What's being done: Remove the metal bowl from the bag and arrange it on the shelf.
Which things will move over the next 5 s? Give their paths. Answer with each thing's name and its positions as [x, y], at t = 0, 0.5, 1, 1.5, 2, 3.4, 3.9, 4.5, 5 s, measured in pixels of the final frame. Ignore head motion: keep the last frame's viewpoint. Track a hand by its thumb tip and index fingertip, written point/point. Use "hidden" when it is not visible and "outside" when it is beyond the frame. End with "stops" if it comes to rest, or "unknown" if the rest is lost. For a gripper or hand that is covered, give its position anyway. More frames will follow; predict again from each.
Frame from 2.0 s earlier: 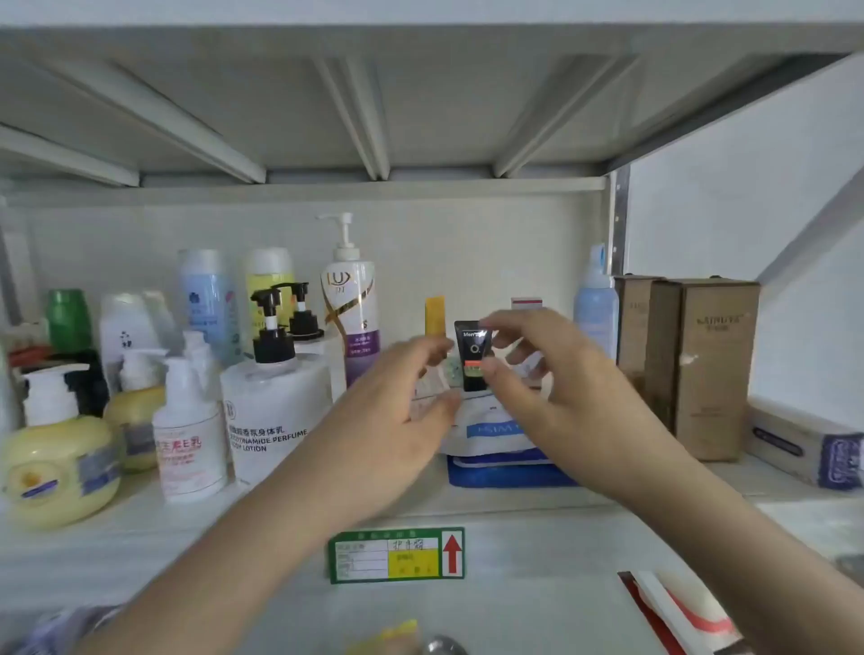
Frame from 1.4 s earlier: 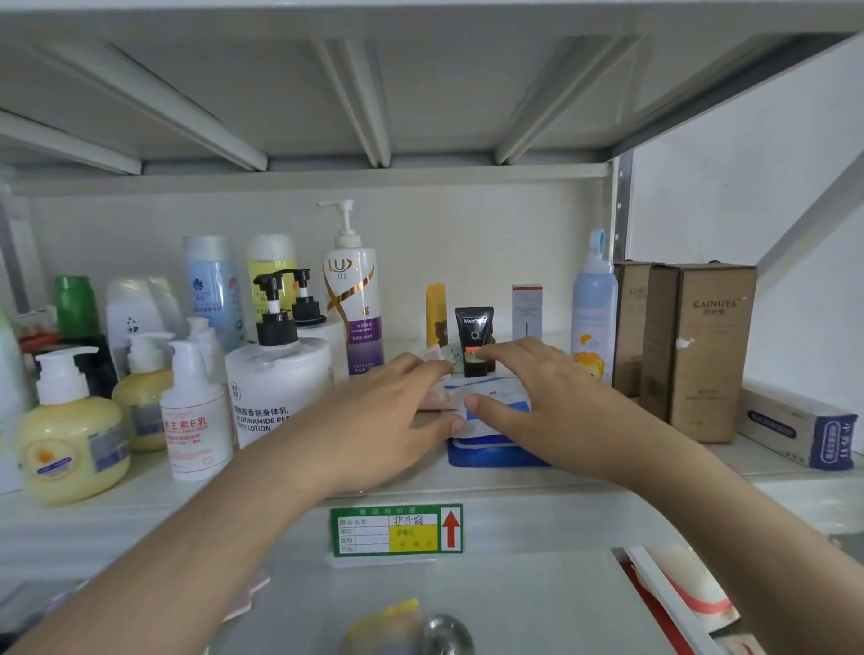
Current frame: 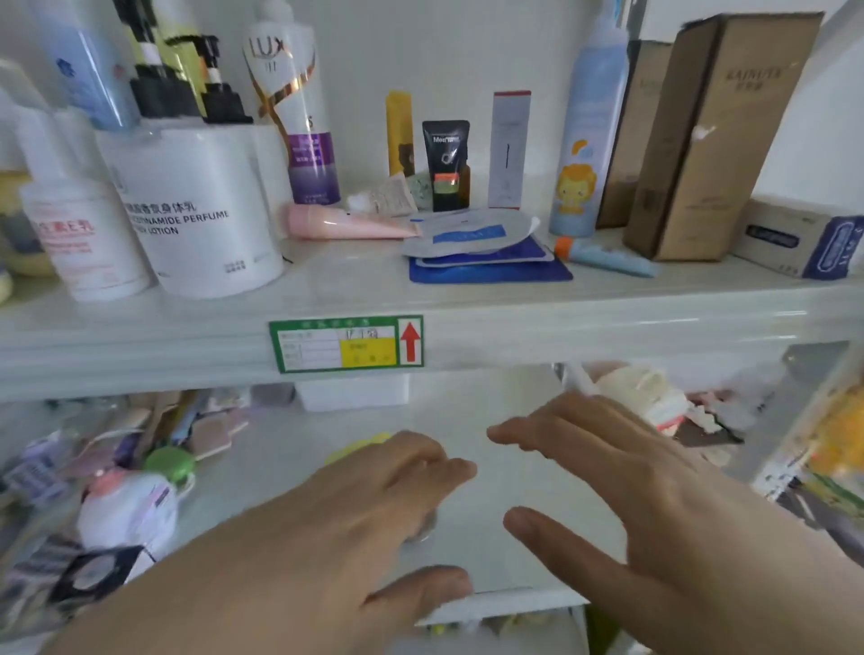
small metal bowl: [399, 424] [399, 424] [375, 428] [363, 414] [351, 403] [354, 450] [343, 448] [358, 446] [358, 446]
medium metal bowl: hidden [407, 512] [398, 499] [388, 485] [377, 469] [241, 612] [243, 565] [270, 534] [296, 474]
yellow-trimmed mesh bag: [358, 448] [359, 478] [355, 466] [349, 462] [339, 449] [252, 545] [261, 519] [299, 498] [265, 555]
left hand: [490, 540]/[497, 452] [356, 500]/[337, 520] [369, 492]/[353, 500] [372, 485]/[373, 489] [385, 460]/[363, 444] [288, 586]/[254, 544] [292, 554]/[286, 530] [276, 532]/[316, 522] [250, 547]/[264, 529]
right hand: [500, 517]/[471, 432] [429, 472]/[446, 455] [401, 466]/[417, 475] [390, 458]/[392, 468] [386, 439]/[377, 435] [385, 457]/[386, 460] [372, 434]/[379, 441] [327, 539]/[343, 540] [378, 467]/[389, 502]

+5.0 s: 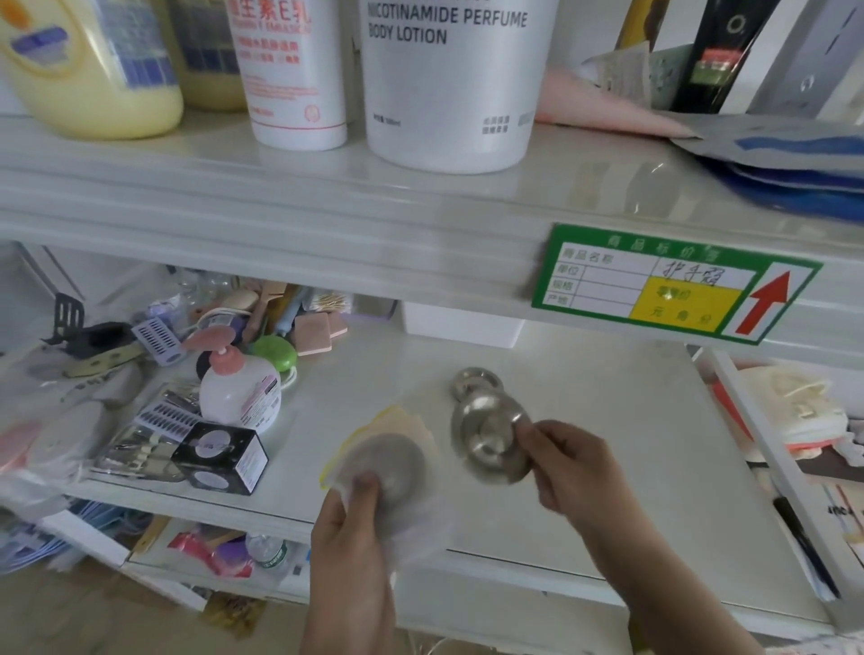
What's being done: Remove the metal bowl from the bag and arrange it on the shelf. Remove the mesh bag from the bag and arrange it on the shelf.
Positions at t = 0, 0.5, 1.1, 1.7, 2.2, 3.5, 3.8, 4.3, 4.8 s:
medium metal bowl: [490, 435] [473, 446] [467, 432] stops
large metal bowl: [383, 478] [364, 506] [374, 487] [384, 489] [487, 407] [466, 488] [476, 485] stops
yellow-trimmed mesh bag: [386, 483] [374, 515] [390, 495] [396, 494] [359, 476] [339, 507] [361, 501] [493, 507] [587, 384]
left hand: [372, 471]/[385, 455] [352, 498]/[357, 487] [385, 492]/[385, 481] [398, 519]/[385, 474] [362, 491]/[335, 453] [342, 515]/[315, 480] [361, 510]/[344, 476] [430, 493]/[463, 498] [420, 538]/[419, 501]
right hand: [519, 424]/[524, 465] [495, 445]/[494, 462] [474, 424]/[466, 418] [434, 458]/[426, 466] [517, 398]/[503, 410] [486, 461]/[484, 459] [475, 449]/[470, 473] [529, 449]/[523, 469] [596, 359]/[583, 356]

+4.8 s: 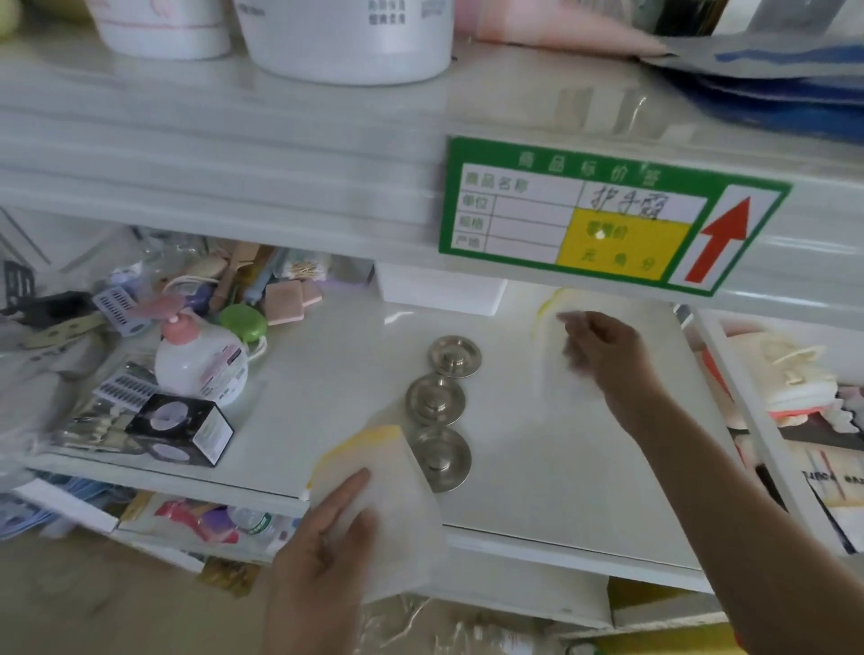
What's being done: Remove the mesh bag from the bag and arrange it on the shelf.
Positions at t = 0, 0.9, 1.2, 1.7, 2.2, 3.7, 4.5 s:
yellow-trimmed mesh bag: [562, 351] [541, 386] stops
yellow-trimmed mesh bag: [378, 511] [400, 510] [423, 501] [474, 501] [661, 402] [639, 412] [639, 412]
pink-trimmed mesh bag: hidden hidden hidden hidden hidden [642, 508] [542, 519]
orange-trimmed mesh bag: hidden hidden hidden [413, 464] [470, 515] [613, 539] [500, 540]
left hand: [375, 511]/[372, 474] [397, 526]/[375, 451] [425, 517]/[366, 437] [456, 513]/[432, 474] [446, 520]/[438, 476] [548, 561]/[550, 484] [464, 557]/[460, 492]
right hand: [572, 325]/[559, 322] [485, 409]/[488, 437] [446, 453]/[446, 459] [538, 443]/[536, 448] [684, 368]/[694, 362] [635, 498]/[587, 483] [577, 471]/[584, 486]

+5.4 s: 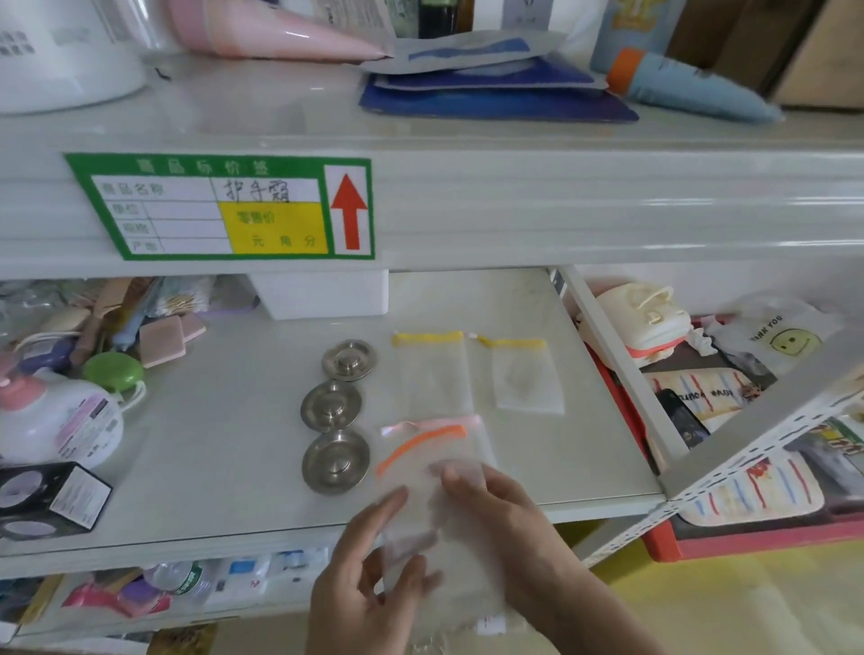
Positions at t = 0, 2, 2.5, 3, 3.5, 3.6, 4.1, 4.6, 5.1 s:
yellow-trimmed mesh bag: [525, 375] [525, 375] [525, 375] [525, 375] [525, 375] [525, 375] [520, 364] [500, 352] [506, 353]
pink-trimmed mesh bag: [439, 429] [439, 429] [439, 429] [439, 429] [439, 429] [439, 429] [439, 429] [450, 447] [422, 447]
orange-trimmed mesh bag: [439, 520] [528, 447] [528, 447] [528, 447] [528, 447] [528, 447] [528, 447] [528, 447] [537, 454]
left hand: [418, 569]/[417, 504] [255, 605]/[273, 594] [345, 511]/[350, 481] [333, 499]/[342, 465] [426, 553]/[434, 512] [429, 561]/[438, 517] [461, 568]/[470, 506] [462, 525]/[476, 477] [437, 512]/[448, 474]
right hand: [443, 478]/[425, 489] [330, 358]/[329, 349] [338, 406]/[331, 397] [371, 377]/[373, 361] [403, 362]/[406, 341] [402, 359]/[407, 337] [499, 382]/[506, 362] [499, 356]/[501, 336] [528, 480]/[521, 443]

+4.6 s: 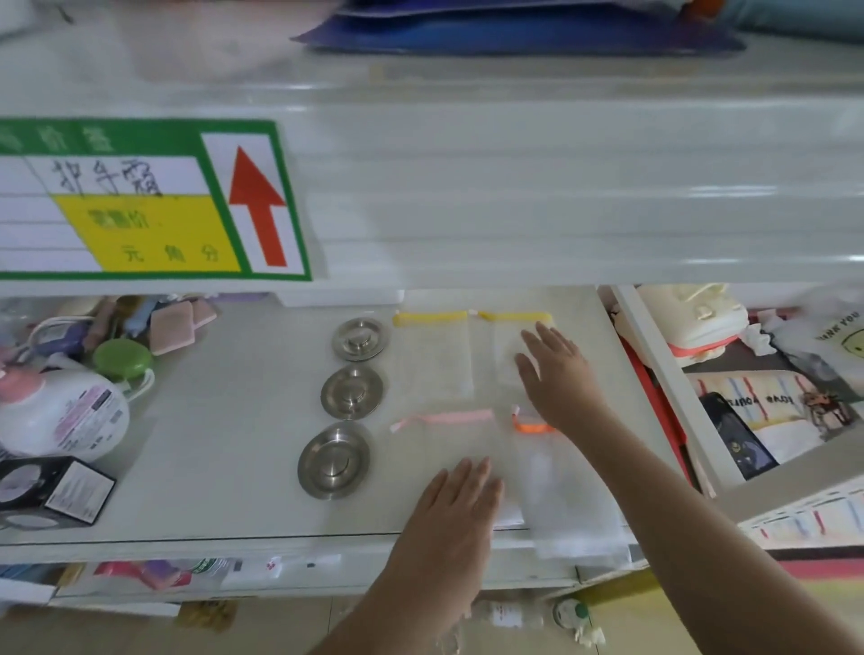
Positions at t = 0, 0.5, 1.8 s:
pink-trimmed mesh bag: [462, 459] [432, 455] [432, 455]
orange-trimmed mesh bag: [570, 493] [561, 473] [550, 459]
left hand: [474, 543]/[491, 490] [446, 528]/[460, 485] [468, 524]/[471, 469]
right hand: [522, 356]/[526, 333] [549, 500]/[543, 455] [531, 466]/[535, 419]

